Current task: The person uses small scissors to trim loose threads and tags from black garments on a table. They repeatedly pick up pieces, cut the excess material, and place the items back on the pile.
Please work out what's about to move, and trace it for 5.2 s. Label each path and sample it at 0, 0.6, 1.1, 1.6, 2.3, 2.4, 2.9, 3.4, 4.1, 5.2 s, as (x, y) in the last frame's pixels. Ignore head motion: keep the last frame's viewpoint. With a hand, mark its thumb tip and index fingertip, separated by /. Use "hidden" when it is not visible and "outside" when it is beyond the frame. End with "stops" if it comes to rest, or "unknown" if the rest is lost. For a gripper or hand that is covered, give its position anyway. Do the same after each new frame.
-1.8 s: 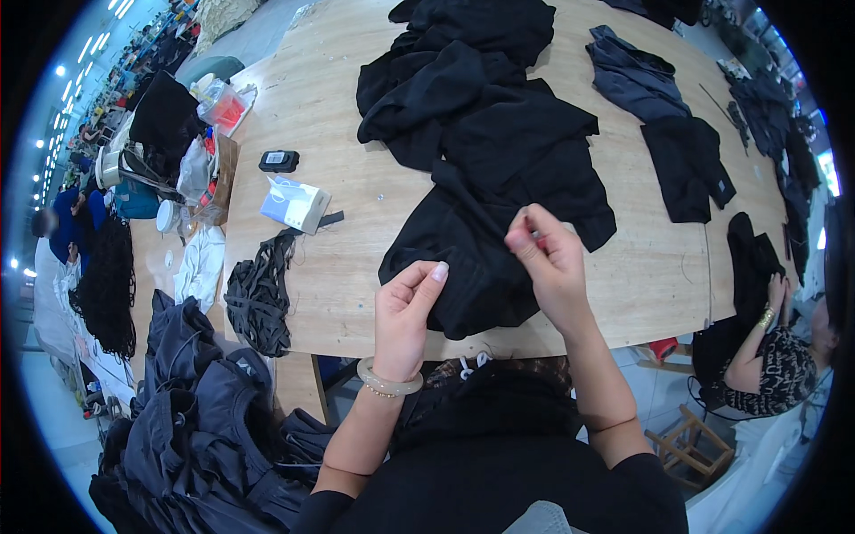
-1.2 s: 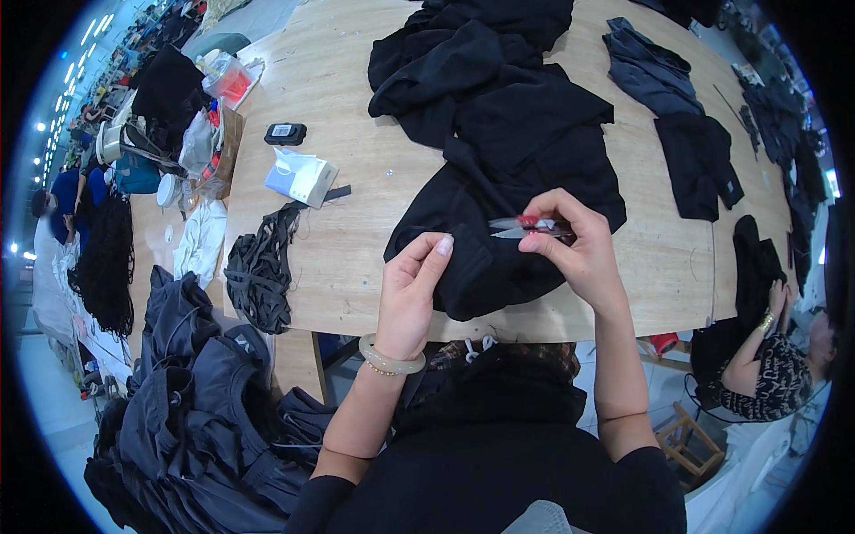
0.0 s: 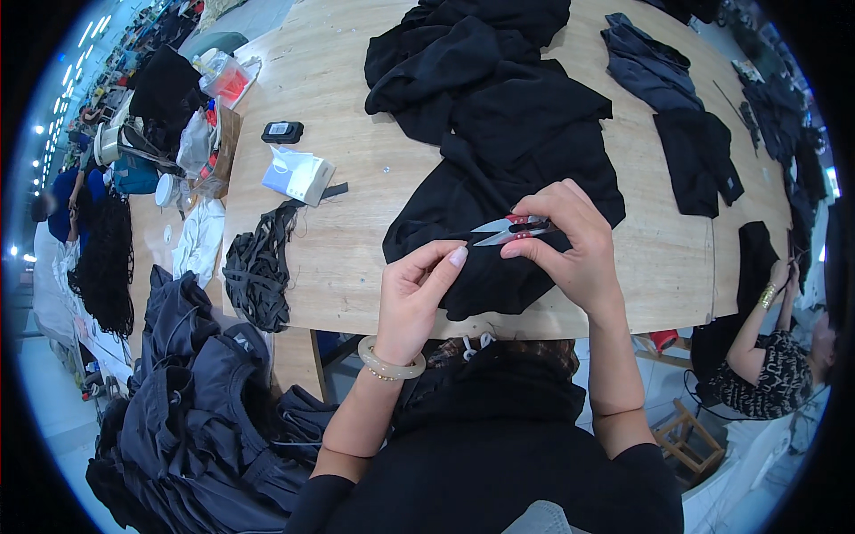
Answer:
red-handled thread snips: (514, 228) (507, 229) (516, 227) (584, 157) (522, 216) (523, 225) (509, 232) (515, 227) (531, 202) (637, 193)
black garment: (476, 248) (476, 248) (476, 243) (480, 239) (474, 237) (473, 238) (475, 240) (474, 241) (475, 240) (494, 255)
left hand: (461, 254)/(470, 246) (461, 250)/(472, 241) (463, 246)/(473, 240) (460, 255)/(467, 243) (442, 236)/(455, 231) (444, 238)/(457, 232) (449, 242)/(464, 240) (453, 243)/(469, 241) (455, 243)/(471, 242) (401, 234)/(425, 209)
right hand: (504, 252)/(524, 217) (494, 254)/(509, 220) (500, 244)/(520, 221) (571, 169)/(574, 153) (505, 241)/(522, 221) (511, 241)/(530, 223) (499, 252)/(519, 226) (504, 250)/(522, 218) (526, 209)/(533, 201) (609, 218)/(599, 203)

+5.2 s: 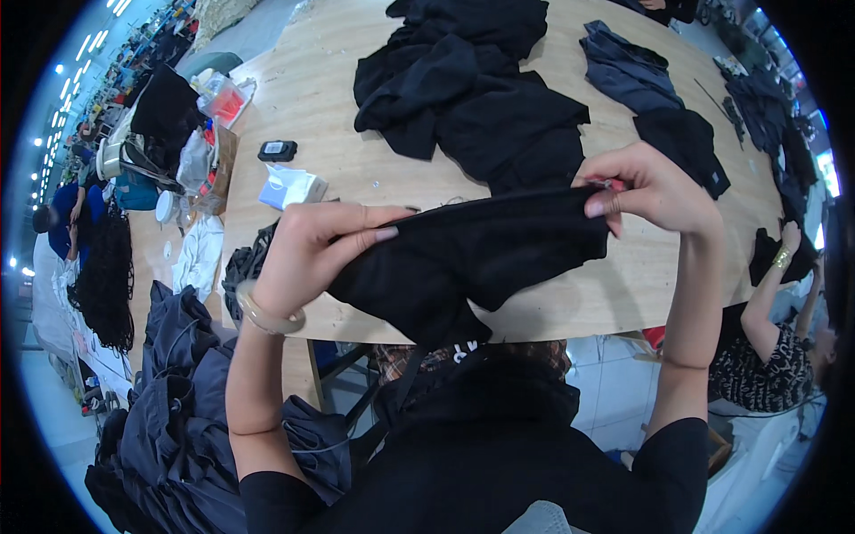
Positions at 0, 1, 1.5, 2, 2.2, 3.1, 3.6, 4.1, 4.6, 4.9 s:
red-handled thread snips: (601, 186) (515, 234) (514, 233) (512, 231) (512, 230) stops
left hand: (381, 240)/(402, 216) (466, 262)/(457, 253) (447, 251)/(440, 253) (449, 248)/(442, 253) (451, 248)/(442, 252) (430, 236)/(434, 244) (463, 264)/(450, 260) (473, 262)/(455, 241) (428, 251)/(431, 256) (410, 288)/(406, 294)
right hand: (576, 212)/(566, 200) (499, 235)/(491, 236) (497, 235)/(489, 236) (495, 235)/(488, 234) (495, 235)/(487, 234) (495, 235)/(488, 237) (495, 231)/(487, 232) stops

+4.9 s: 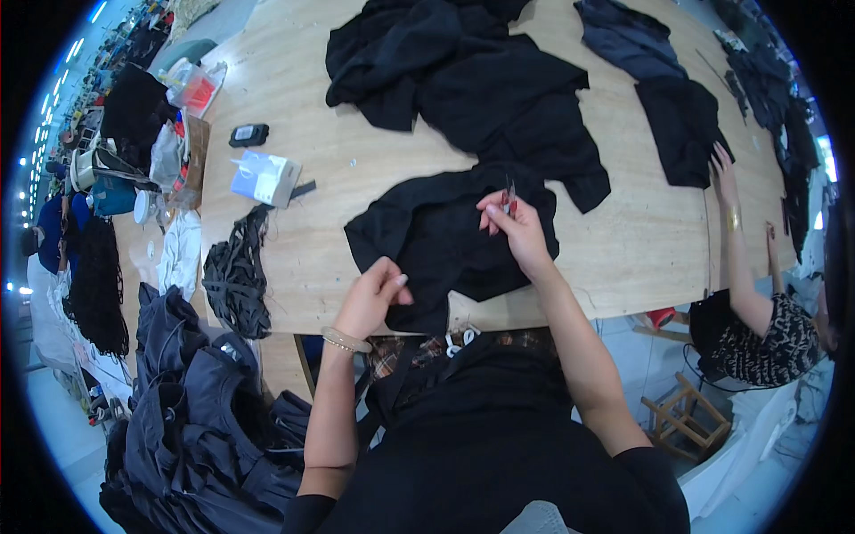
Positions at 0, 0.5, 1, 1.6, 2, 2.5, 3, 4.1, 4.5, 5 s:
red-handled thread snips: (509, 200) (507, 202) (515, 196) (487, 200) (452, 220) (459, 190) (484, 185) (467, 204) (467, 206) (488, 190)
left hand: (399, 273)/(395, 281) (474, 247)/(452, 228) (450, 229)/(445, 228) (429, 210)/(431, 214) (427, 209)/(431, 210) (449, 220)/(442, 211) (436, 209)/(433, 211) (437, 210)/(434, 211) (438, 210)/(435, 212) (433, 241)/(428, 239)
right hand: (489, 203)/(481, 205) (488, 208)/(480, 208) (492, 202)/(482, 204) (472, 217)/(485, 204) (445, 222)/(447, 212) (444, 202)/(454, 203) (480, 198)/(488, 183) (468, 213)/(475, 199) (467, 215)/(475, 204) (482, 205)/(490, 193)

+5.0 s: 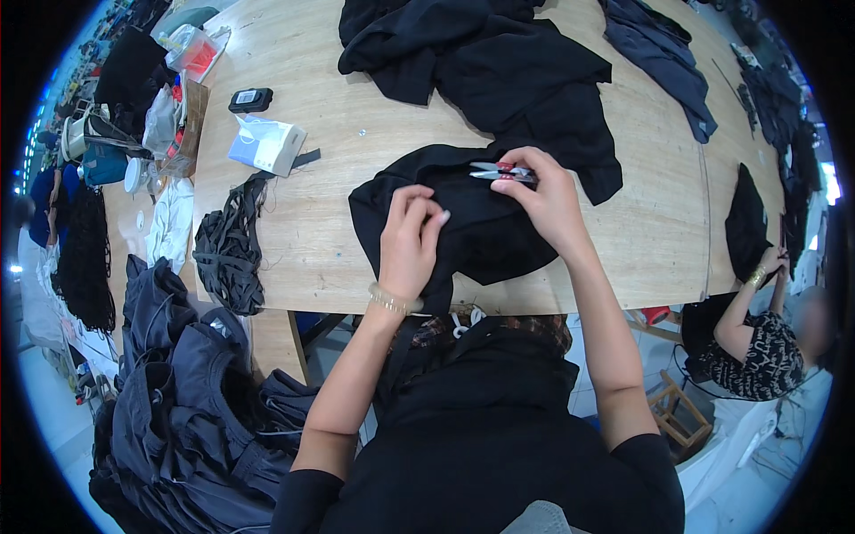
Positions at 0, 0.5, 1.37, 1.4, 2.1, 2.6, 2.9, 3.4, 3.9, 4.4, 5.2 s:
red-handled thread snips: (504, 171) (512, 177) (505, 186) (504, 187) (503, 187) (504, 189) (503, 185) (501, 187) (500, 193) (500, 191) (491, 186)
left hand: (443, 220)/(438, 217) (463, 221)/(448, 219) (439, 209)/(432, 203) (447, 212)/(440, 203) (445, 237)/(435, 225) (450, 215)/(445, 211) (452, 210)/(447, 204) (444, 206)/(440, 203) (448, 219)/(444, 221) (454, 194)/(443, 192) (445, 210)/(437, 208)

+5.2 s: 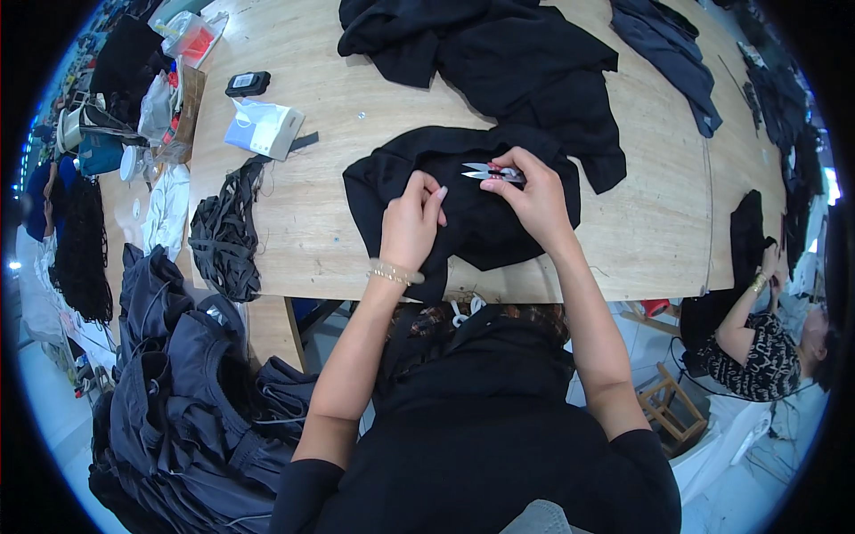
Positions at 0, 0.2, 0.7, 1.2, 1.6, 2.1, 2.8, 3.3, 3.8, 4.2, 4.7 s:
red-handled thread snips: (493, 171) (501, 166) (504, 170) (492, 175) (474, 186) (466, 185) (466, 188) (512, 166) (511, 173) stops
left hand: (445, 194)/(437, 192) (460, 203)/(449, 193) (456, 194)/(442, 194) (435, 199)/(430, 196) (428, 192)/(428, 197) (431, 193)/(429, 198) (430, 195)/(429, 199) (459, 202)/(445, 197) (455, 199)/(439, 195) (434, 185)/(426, 192) (445, 193)/(439, 191)
right hand: (486, 180)/(500, 167) (490, 176)/(503, 166) (492, 177)/(504, 169) (489, 186)/(500, 173) (480, 194)/(491, 185) (473, 194)/(482, 186) (474, 196)/(482, 187) (510, 172)/(515, 167) (503, 179)/(511, 172) stops

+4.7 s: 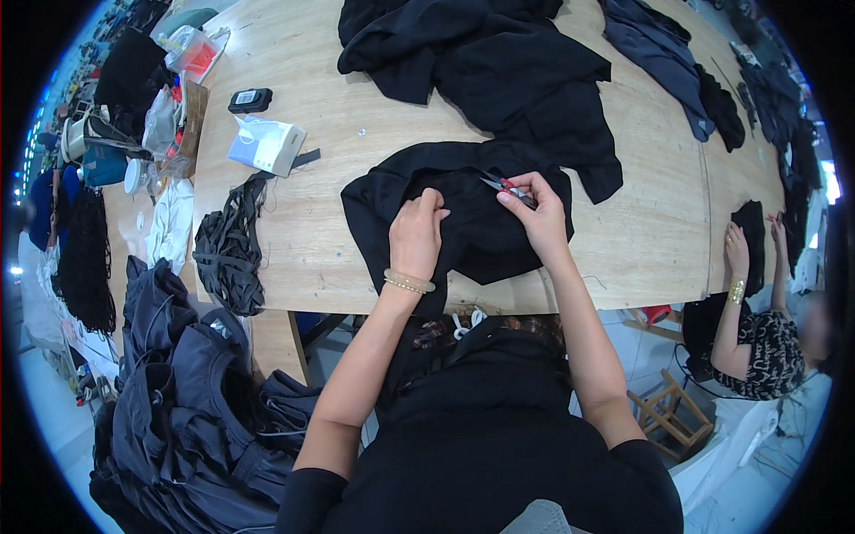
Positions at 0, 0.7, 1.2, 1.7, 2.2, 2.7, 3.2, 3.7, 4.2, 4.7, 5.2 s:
red-handled thread snips: (508, 187) (480, 192) (470, 190) (477, 196) (472, 195) (493, 175) (490, 195) (486, 216) (553, 192) (495, 248) (489, 218)
black garment: (460, 218) (458, 217) (458, 218) (458, 219) (458, 219) (457, 215) (460, 220) (457, 213) (444, 213) (451, 185) (450, 196)
left hand: (445, 208)/(439, 205) (434, 190)/(434, 190) (439, 188)/(438, 190) (436, 194)/(434, 195) (432, 191)/(432, 192) (474, 248)/(475, 221) (470, 260)/(471, 254) (419, 214)/(446, 215) (401, 205)/(419, 220) (397, 178)/(415, 173) (414, 189)/(435, 183)
right hand: (500, 195)/(508, 188) (475, 201)/(488, 190) (467, 199)/(478, 187) (473, 204)/(483, 192) (469, 203)/(480, 191) (489, 179)/(492, 178) (478, 202)/(488, 193) (468, 216)/(462, 190) (505, 184)/(515, 190) (459, 256)/(469, 251) (468, 209)/(470, 172)

